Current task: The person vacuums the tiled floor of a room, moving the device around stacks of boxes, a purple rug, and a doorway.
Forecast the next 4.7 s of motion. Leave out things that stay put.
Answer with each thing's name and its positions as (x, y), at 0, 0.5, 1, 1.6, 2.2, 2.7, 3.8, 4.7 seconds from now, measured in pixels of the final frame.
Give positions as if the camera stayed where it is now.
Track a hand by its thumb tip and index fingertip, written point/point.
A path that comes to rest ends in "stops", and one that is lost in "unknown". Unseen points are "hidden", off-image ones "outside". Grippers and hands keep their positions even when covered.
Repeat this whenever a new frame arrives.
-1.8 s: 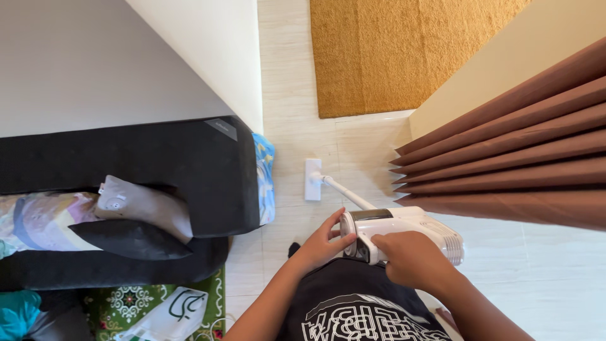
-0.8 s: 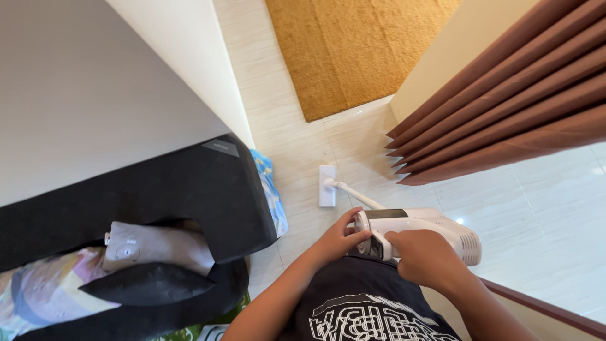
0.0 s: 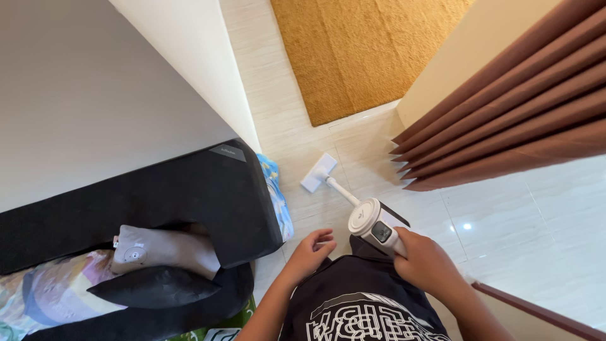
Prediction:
white cordless stick vacuum: (369, 218) (341, 174) (337, 140) (333, 135) (303, 145) (271, 160) (309, 116) (315, 113)
left hand: (333, 244)/(331, 231) (347, 208)/(338, 204) (366, 168)/(360, 163) (362, 157)/(355, 154) (325, 168)/(320, 166) (287, 190)/(284, 189) (326, 137)/(320, 139) (334, 131)/(330, 136)
right hand: (399, 255)/(390, 235) (358, 208)/(359, 196) (368, 172)/(355, 153) (387, 149)/(371, 136) (359, 173)/(348, 161) (331, 190)/(324, 177) (380, 142)/(372, 132) (394, 133)/(384, 126)

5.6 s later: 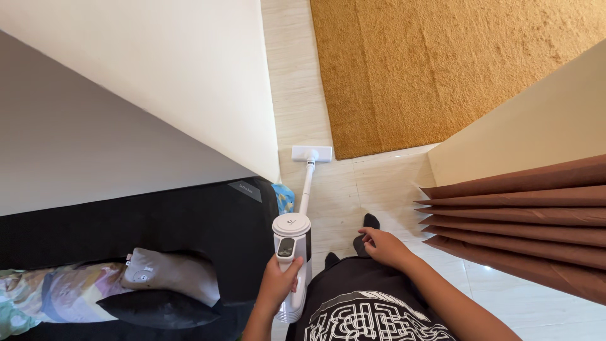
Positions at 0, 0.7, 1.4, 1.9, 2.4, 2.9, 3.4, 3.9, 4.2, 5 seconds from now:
white cordless stick vacuum: (292, 226) (323, 181) (332, 167) (315, 216) (307, 248) (315, 212) (326, 165) (329, 156) (328, 167) (339, 129)
left hand: (301, 259)/(296, 262) (339, 208)/(334, 210) (349, 192)/(344, 193) (330, 248)/(325, 247) (321, 283)/(316, 283) (332, 240)/(328, 242) (343, 189)/(338, 194) (349, 176)/(346, 183) (349, 187)/(346, 199) (359, 145)/(357, 153)
right hand: (367, 246)/(360, 232) (407, 211)/(399, 200) (418, 195)/(408, 185) (392, 238)/(385, 226) (384, 262)/(379, 248) (389, 245)/(383, 233) (406, 198)/(398, 189) (407, 172)/(398, 165) (404, 176)/(395, 169) (377, 173)/(366, 155)

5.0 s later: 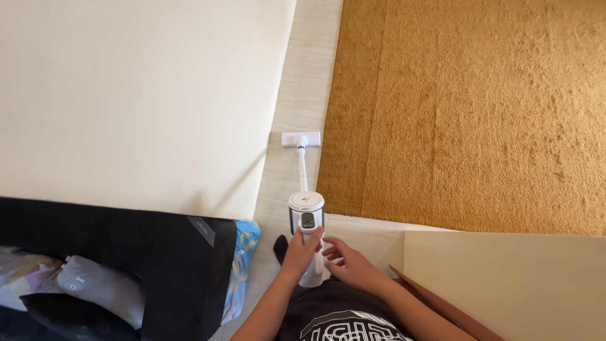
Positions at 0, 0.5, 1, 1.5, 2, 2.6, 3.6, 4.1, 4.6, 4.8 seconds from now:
white cordless stick vacuum: (306, 204) (317, 205) (343, 217) (360, 226) (342, 212) (341, 213) (379, 253) (349, 246) stops
left hand: (319, 229)/(318, 234) (316, 228)/(326, 232) (319, 242)/(329, 244) (306, 242)/(313, 239) (276, 247)/(288, 245) (269, 261)/(277, 257) (351, 258)/(348, 249) (326, 260)/(319, 251) (335, 262)/(325, 248) (335, 260)/(326, 246)
right hand: (327, 265)/(325, 240) (319, 253)/(330, 227) (353, 255)/(362, 234) (382, 259)/(377, 236) (367, 237)/(361, 220) (368, 240)/(362, 225) (409, 288)/(395, 272) (382, 274)/(377, 262) (373, 276)/(366, 262) (372, 276)/(362, 262)

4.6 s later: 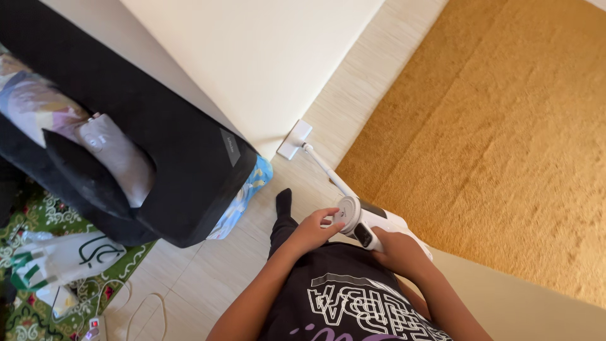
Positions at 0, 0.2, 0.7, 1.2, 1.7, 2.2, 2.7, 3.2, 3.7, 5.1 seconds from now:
white cordless stick vacuum: (358, 215) (360, 216) (373, 228) (364, 218) (337, 190) (324, 176) (314, 162) (316, 121) (292, 111) (269, 109)
left hand: (342, 226)/(337, 210) (343, 225)/(338, 210) (352, 232)/(350, 213) (343, 216)/(344, 202) (321, 189)/(319, 169) (310, 180)/(318, 159) (301, 171)/(312, 148) (291, 171)/(301, 162) (284, 151)/(287, 142) (256, 135)/(251, 136)
right hand: (374, 254)/(371, 239) (373, 253)/(368, 237) (379, 268)/(377, 254) (369, 257)/(366, 235) (339, 227)/(335, 210) (322, 211)/(324, 195) (300, 191)/(324, 174) (309, 145)/(327, 143) (290, 142)/(291, 139) (326, 190)/(347, 189)

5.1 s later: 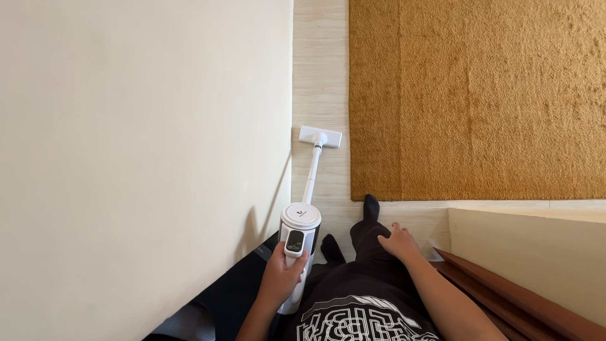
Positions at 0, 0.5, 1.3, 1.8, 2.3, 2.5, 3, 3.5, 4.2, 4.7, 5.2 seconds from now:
white cordless stick vacuum: (300, 218) (317, 206) (313, 184) (308, 214) (306, 212) (310, 204) (310, 194) (300, 219) (304, 198) (299, 207) (300, 224)
left hand: (307, 252)/(300, 253) (326, 240)/(321, 238) (321, 212)/(316, 217) (317, 244)/(310, 249) (315, 241)/(311, 247) (320, 232)/(316, 237) (320, 220)/(316, 226) (308, 247)/(304, 253) (315, 226)/(311, 229) (308, 235)/(304, 240) (308, 252)/(302, 258)
right hand: (379, 238)/(395, 223) (400, 246)/(408, 234) (405, 233)/(410, 224) (398, 230)/(401, 221) (398, 231)/(401, 221) (400, 232)/(403, 222) (404, 232)/(407, 221) (389, 235)/(391, 222) (382, 237)/(383, 223) (385, 240)/(387, 226) (384, 241)/(385, 228)

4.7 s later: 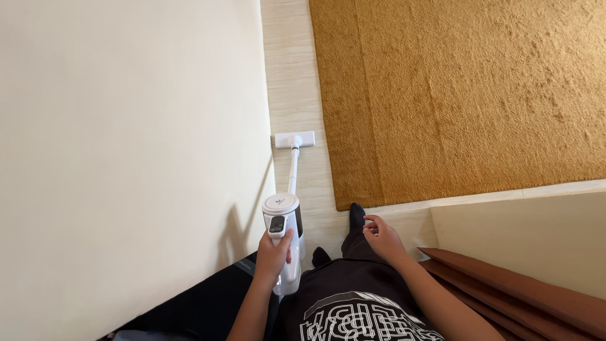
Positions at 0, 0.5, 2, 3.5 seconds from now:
white cordless stick vacuum: (280, 206) (281, 220) (284, 208) (353, 125)
left hand: (291, 230)/(288, 236) (292, 245)/(288, 252) (293, 232)/(289, 241) (359, 148)/(353, 150)
right hand: (366, 230)/(366, 218) (365, 233)/(365, 221) (372, 212)/(372, 202) (411, 167)/(411, 160)

